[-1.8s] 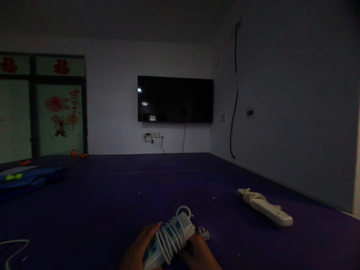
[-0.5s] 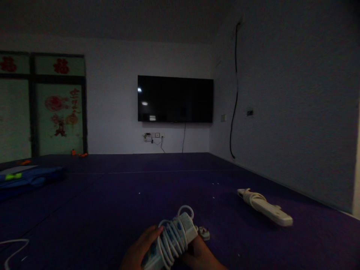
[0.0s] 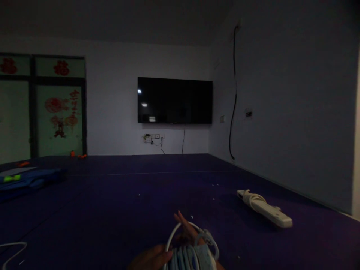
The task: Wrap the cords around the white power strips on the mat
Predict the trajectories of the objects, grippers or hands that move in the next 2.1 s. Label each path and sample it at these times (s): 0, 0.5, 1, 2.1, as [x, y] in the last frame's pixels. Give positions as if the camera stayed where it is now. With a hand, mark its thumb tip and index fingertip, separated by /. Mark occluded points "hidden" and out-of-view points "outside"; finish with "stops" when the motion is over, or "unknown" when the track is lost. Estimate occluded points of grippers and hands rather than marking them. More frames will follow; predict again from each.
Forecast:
white power strip with blue sockets: [188, 260] [178, 253] [161, 234] [165, 237]
right hand: [175, 234]/[168, 215] [197, 230]/[193, 208] [201, 221]/[197, 206] [201, 220]/[195, 208]

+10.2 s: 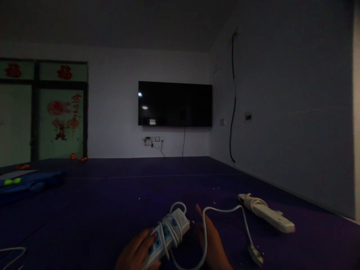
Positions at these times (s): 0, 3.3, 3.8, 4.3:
white power strip with blue sockets: [165, 238] [164, 236] [180, 255] [163, 237]
right hand: [199, 226]/[195, 210] [175, 269]/[167, 260] [186, 238]/[178, 234] [202, 224]/[202, 207]

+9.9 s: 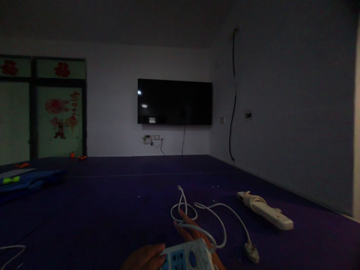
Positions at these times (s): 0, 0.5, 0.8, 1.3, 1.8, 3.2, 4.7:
white power strip with blue sockets: [183, 259] [183, 264] [172, 249] [158, 236] [146, 227] stops
right hand: [185, 244]/[176, 224] [197, 223]/[202, 203] [203, 218]/[212, 200] [195, 225]/[188, 220] [190, 231]/[183, 228] [187, 232]/[181, 231] [187, 234]/[180, 234]

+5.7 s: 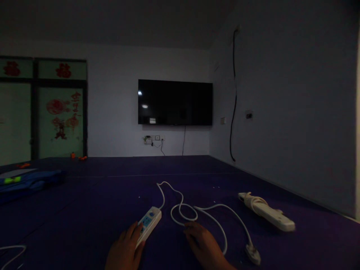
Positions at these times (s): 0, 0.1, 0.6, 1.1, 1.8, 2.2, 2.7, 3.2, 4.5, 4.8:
right hand: [187, 235]/[179, 235] [187, 235]/[180, 235] [188, 235]/[180, 235] [188, 235]/[181, 234] [188, 235]/[180, 237] [188, 235]/[180, 234] [187, 235]/[180, 236] [187, 235]/[180, 234] [192, 234]/[185, 228] [192, 237]/[181, 229]

